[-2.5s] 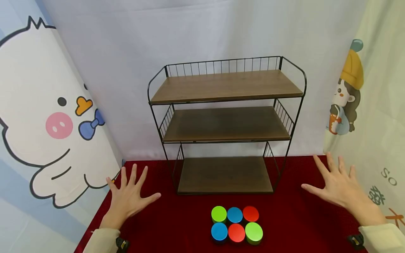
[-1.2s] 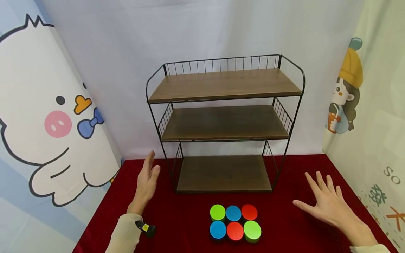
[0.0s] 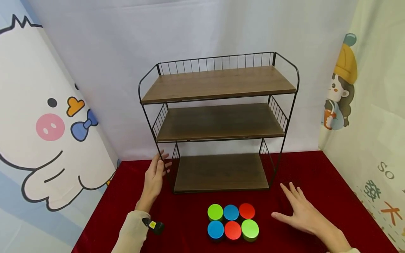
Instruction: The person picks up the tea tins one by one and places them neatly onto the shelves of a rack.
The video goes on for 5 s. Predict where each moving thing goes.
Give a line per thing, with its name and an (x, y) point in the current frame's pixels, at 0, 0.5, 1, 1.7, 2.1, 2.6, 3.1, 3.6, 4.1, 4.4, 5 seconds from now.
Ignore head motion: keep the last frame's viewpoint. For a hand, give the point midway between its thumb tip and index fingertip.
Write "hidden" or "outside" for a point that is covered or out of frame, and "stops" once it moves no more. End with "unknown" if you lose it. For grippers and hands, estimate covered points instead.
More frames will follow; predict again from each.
red round tea tin: (247, 212) (247, 212) (247, 212) (247, 212) (247, 212) (246, 212) (248, 210) (250, 202) (252, 193) (253, 186) (253, 166)
right hand: (270, 194) (264, 191) (254, 195) (244, 202) (242, 204) (242, 206) (243, 203) (244, 197) (246, 188) (247, 182) (248, 164)

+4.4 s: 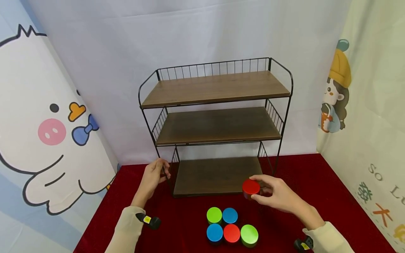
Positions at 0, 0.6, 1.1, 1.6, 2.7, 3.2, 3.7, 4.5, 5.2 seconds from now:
red round tea tin: (251, 188) (251, 168) (252, 146) (253, 127) (254, 86) (254, 80) stops
right hand: (245, 184) (246, 166) (247, 146) (248, 129) (250, 90) (250, 83) (251, 82) (250, 83) (268, 84)

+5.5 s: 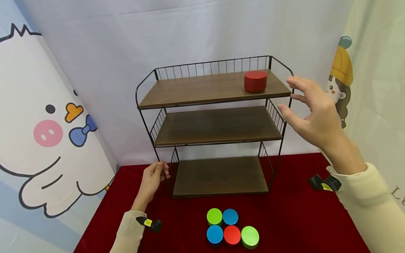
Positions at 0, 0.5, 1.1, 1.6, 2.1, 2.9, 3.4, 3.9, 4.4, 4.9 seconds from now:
right hand: (277, 97) (261, 127) (257, 156) (255, 171) (253, 186) (251, 206) (250, 219) (246, 226) (241, 229) (241, 231)

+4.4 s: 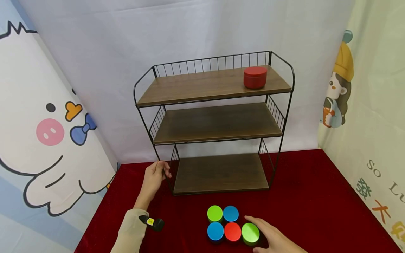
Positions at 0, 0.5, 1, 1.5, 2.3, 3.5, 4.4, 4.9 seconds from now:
green round tea tin: (250, 233) (250, 234) (250, 234) (251, 229) (254, 210) (239, 170) (218, 146) (203, 126)
right hand: (242, 226) (242, 228) (241, 227) (243, 224) (247, 206) (234, 169) (215, 146) (202, 128)

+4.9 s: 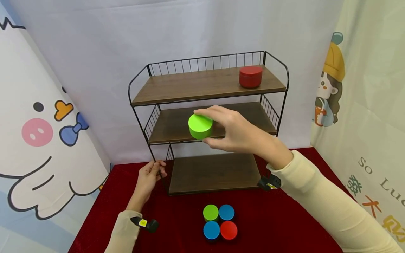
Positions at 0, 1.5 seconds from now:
green round tea tin: (200, 126) (180, 85)
right hand: (198, 127) (179, 89)

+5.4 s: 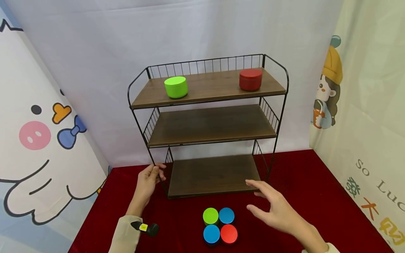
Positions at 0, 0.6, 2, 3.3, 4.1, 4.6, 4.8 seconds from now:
blue round tea tin: (227, 216) (227, 216) (226, 215) (226, 211) (231, 193) (232, 187) (232, 185)
right hand: (241, 189) (238, 204) (224, 211) (223, 207) (227, 190) (228, 185) (228, 183)

